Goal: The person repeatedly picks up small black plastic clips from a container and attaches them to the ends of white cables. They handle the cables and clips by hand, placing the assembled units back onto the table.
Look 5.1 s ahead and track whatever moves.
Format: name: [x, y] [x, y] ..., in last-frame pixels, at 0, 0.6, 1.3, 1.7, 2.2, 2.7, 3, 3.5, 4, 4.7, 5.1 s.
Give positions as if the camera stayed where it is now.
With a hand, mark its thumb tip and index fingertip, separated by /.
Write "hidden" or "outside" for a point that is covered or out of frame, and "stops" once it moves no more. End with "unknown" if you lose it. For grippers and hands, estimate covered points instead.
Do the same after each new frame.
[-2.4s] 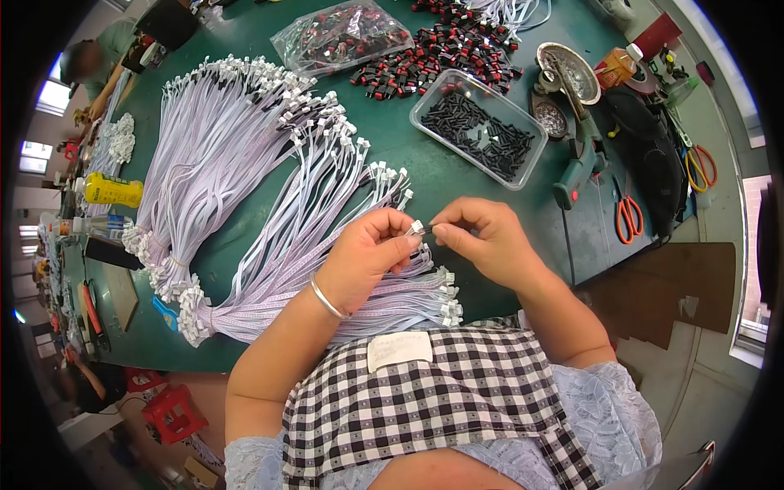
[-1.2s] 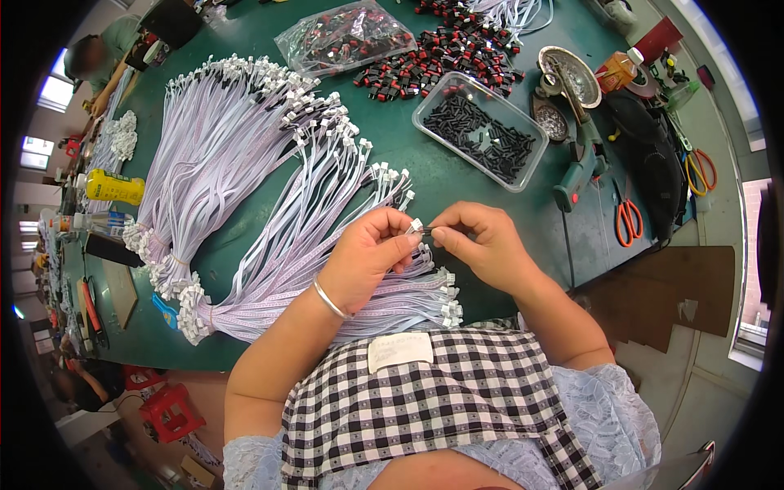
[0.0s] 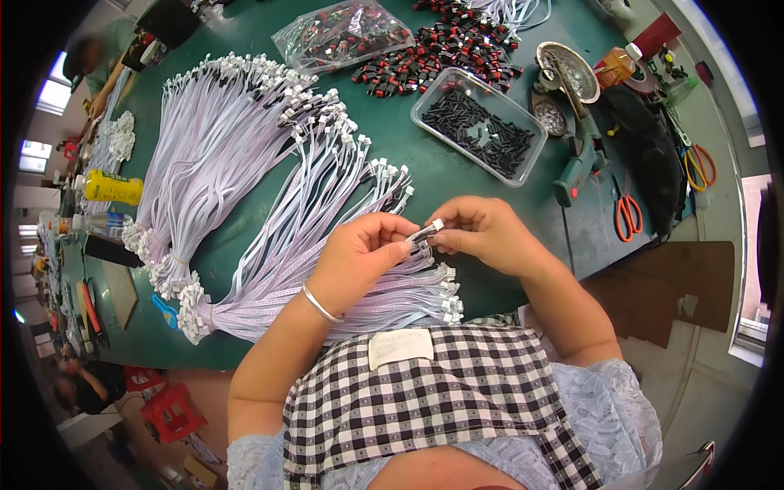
white cable with connector: [423, 232] [421, 228] [406, 190] hidden hidden hidden hidden hidden hidden hidden hidden
white cable with connector: hidden hidden hidden hidden [406, 227] [396, 225] [386, 216] [386, 220] stops
small black clip: hidden hidden hidden hidden hidden [429, 229] [430, 225] [432, 219] [414, 218] [405, 226] [404, 227]
left hand: [409, 248]/[415, 230] [411, 238]/[411, 238] [398, 202]/[394, 195] [399, 244]/[397, 232] [392, 238]/[398, 230] [397, 233]/[400, 230] [388, 225]/[392, 217] [389, 233]/[391, 223] stops
right hand: [435, 236]/[430, 231] [438, 231]/[437, 222] [490, 138]/[487, 125] [494, 136]/[490, 132] [501, 138]/[492, 135] [448, 233]/[439, 225] [403, 231]/[399, 227] [434, 221]/[434, 218] [421, 216]/[415, 212] [412, 222]/[409, 219] [413, 225]/[409, 221]

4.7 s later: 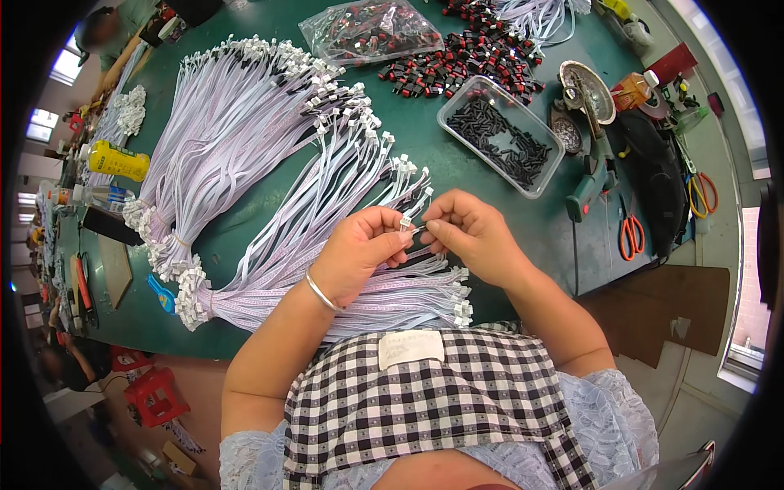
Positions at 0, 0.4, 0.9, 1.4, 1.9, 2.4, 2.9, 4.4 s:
white cable with connector: [404, 224] [404, 224] [403, 224] [404, 225] [411, 231] [416, 238] [362, 187] hidden
left hand: [407, 234]/[408, 228] [406, 234]/[407, 228] [405, 232]/[406, 227] [407, 233]/[408, 228] [405, 246]/[408, 231] [396, 252]/[397, 222] [362, 189]/[367, 183] [410, 251]/[409, 244]
right hand: [431, 224]/[427, 220] [431, 226]/[427, 222] [430, 226]/[426, 222] [431, 227]/[427, 223] [428, 231]/[423, 228] [421, 242]/[420, 236] [472, 167]/[470, 146] [517, 179]/[506, 171]

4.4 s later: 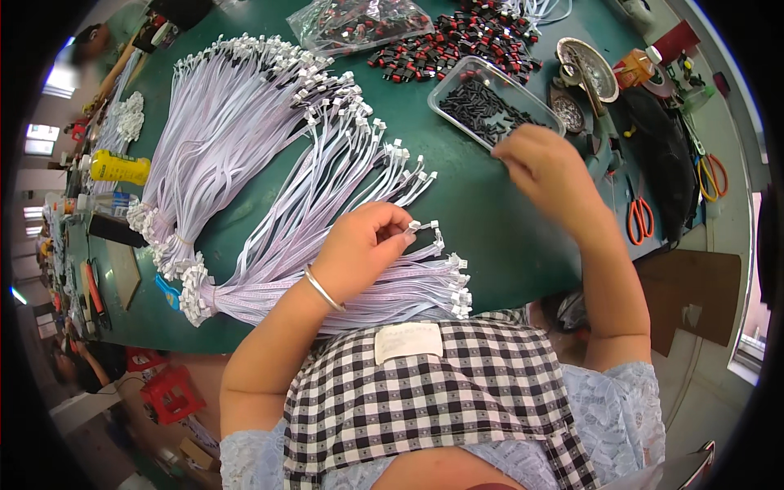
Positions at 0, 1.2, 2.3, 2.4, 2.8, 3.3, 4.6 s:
small black clip: hidden [471, 190] [418, 222] [416, 223] [419, 227] hidden hidden
left hand: [407, 239]/[406, 231] [409, 231]/[406, 227] [407, 232]/[408, 226] [407, 232]/[408, 226] [396, 247]/[400, 232] [387, 239]/[386, 216] [420, 245]/[421, 237]
right hand: [514, 160]/[503, 152] [481, 198]/[477, 187] [428, 222]/[424, 216] [428, 223]/[423, 217] [427, 231]/[424, 222] [408, 231]/[392, 189] [505, 138]/[494, 134]

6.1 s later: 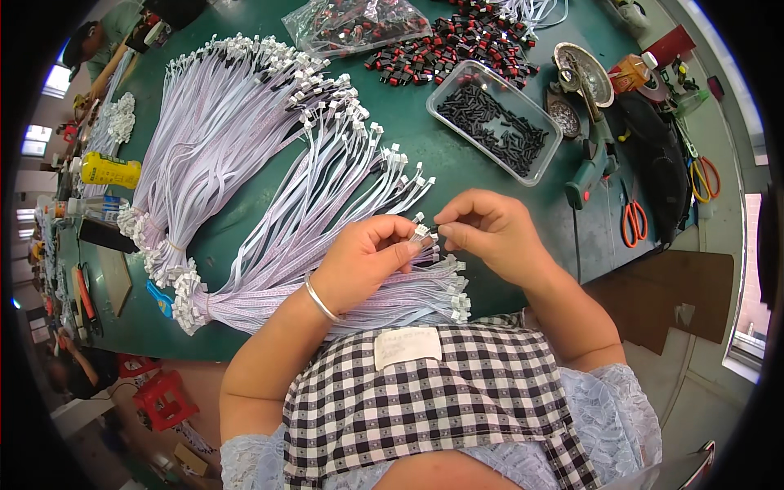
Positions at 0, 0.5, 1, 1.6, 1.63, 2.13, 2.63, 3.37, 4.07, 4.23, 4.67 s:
white cable with connector: [418, 234] [419, 234] [416, 239] [404, 233] [404, 233] [403, 193] hidden hidden hidden hidden hidden
left hand: [418, 248]/[424, 242] [419, 249]/[423, 241] [413, 263]/[415, 238] [399, 245]/[397, 213] [399, 244]/[397, 213] [392, 207]/[391, 198] [397, 256]/[402, 250] [400, 247]/[400, 237] [408, 253]/[401, 246] stops
right hand: [445, 229]/[439, 222] [444, 233]/[438, 226] [438, 241]/[433, 237] [422, 230]/[419, 227] [421, 231]/[418, 227] [497, 137]/[494, 123] [514, 141]/[506, 135] [488, 191]/[485, 183] [423, 232]/[419, 221] [418, 223]/[414, 213] [430, 236]/[428, 230]

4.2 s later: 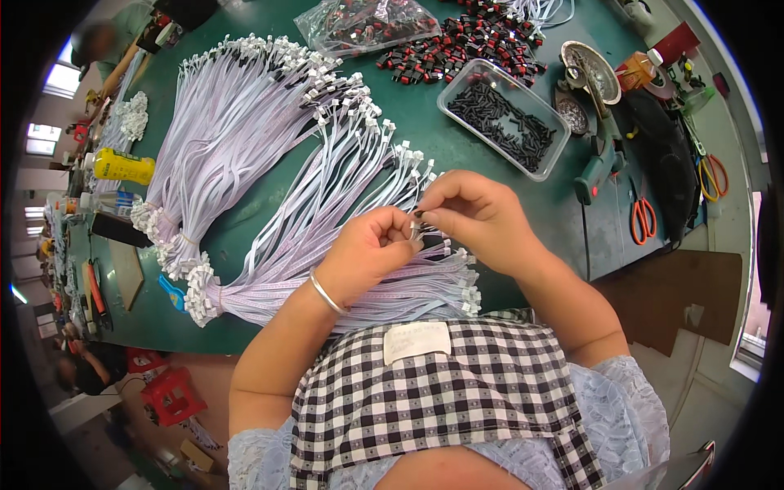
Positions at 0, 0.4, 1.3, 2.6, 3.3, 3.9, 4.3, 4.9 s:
small black clip: [418, 213] [433, 226] [432, 229] [427, 234] [426, 232] [426, 232] [424, 223] [417, 219]
right hand: [430, 216]/[426, 206] [441, 230]/[439, 224] [437, 231]/[436, 226] [435, 231]/[431, 226] [435, 230]/[428, 224] [436, 229]/[429, 223] [431, 222]/[428, 209] [436, 213]/[431, 206]

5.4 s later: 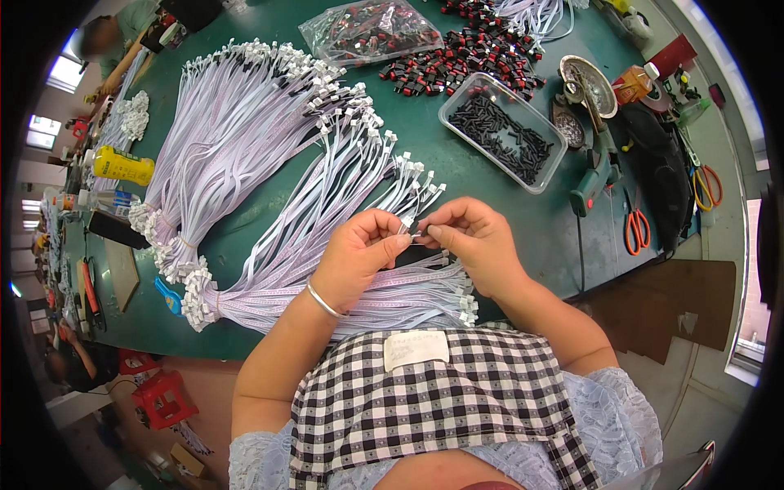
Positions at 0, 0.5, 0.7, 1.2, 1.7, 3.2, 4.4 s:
tied bundle of white cables: [300, 244] [300, 244] [300, 244] [300, 244] [300, 244] [303, 294] [340, 285]
white cable with connector: [405, 225] [409, 229] [411, 232] [409, 241] [401, 204] hidden hidden
small black clip: [415, 228] [416, 234] [416, 238] [411, 252] hidden hidden hidden
left hand: [406, 239]/[402, 232] [408, 243]/[404, 234] [411, 247]/[407, 237] [399, 258]/[398, 230] [393, 222]/[393, 203] [332, 205]/[354, 157] [357, 199]/[369, 162]
right hand: [432, 230]/[429, 221] [428, 233]/[425, 224] [424, 235]/[420, 230] [419, 250]/[416, 246] [433, 256]/[431, 219] [396, 355]/[380, 335] [474, 318]/[482, 305]

